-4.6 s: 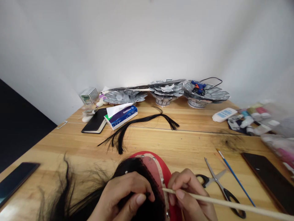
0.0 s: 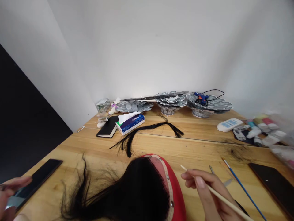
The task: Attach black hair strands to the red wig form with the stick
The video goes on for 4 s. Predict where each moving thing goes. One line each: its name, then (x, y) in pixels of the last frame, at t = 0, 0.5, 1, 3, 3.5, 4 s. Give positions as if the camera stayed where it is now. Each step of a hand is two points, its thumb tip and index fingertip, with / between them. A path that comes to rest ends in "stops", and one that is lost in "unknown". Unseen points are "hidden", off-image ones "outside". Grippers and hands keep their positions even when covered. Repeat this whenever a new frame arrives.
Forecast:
long wooden stick: hidden hidden (192, 196) outside outside hidden
thin strand of black hair: hidden (162, 175) (164, 164) (142, 180) (106, 177) (132, 210)

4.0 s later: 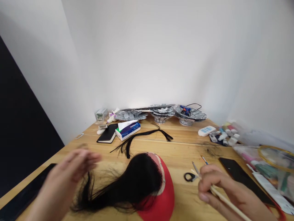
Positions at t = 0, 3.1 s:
long wooden stick: (225, 200) (192, 217)
thin strand of black hair: (142, 171) (167, 195)
left hand: (105, 157)/(104, 154) (164, 185)/(165, 201)
right hand: (198, 185)/(203, 194) (175, 205)/(171, 207)

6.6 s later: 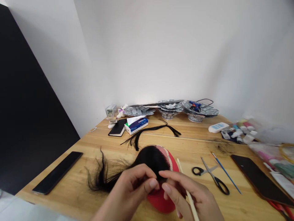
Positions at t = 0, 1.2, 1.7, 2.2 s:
long wooden stick: hidden (201, 205) (195, 197) (206, 175)
thin strand of black hair: (159, 179) (174, 185) (171, 180) (157, 154)
left hand: (159, 176)/(156, 189) (175, 177)/(174, 190) (170, 179)/(172, 191) (150, 152)/(157, 157)

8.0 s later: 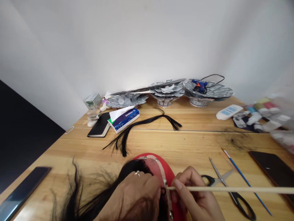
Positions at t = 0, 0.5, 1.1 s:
long wooden stick: (232, 190) (230, 187) (221, 180)
left hand: (162, 188)/(163, 194) (156, 186)/(159, 194) (156, 194)/(158, 192)
right hand: (176, 177)/(178, 193) (175, 177)/(178, 193) (174, 174)/(176, 185)

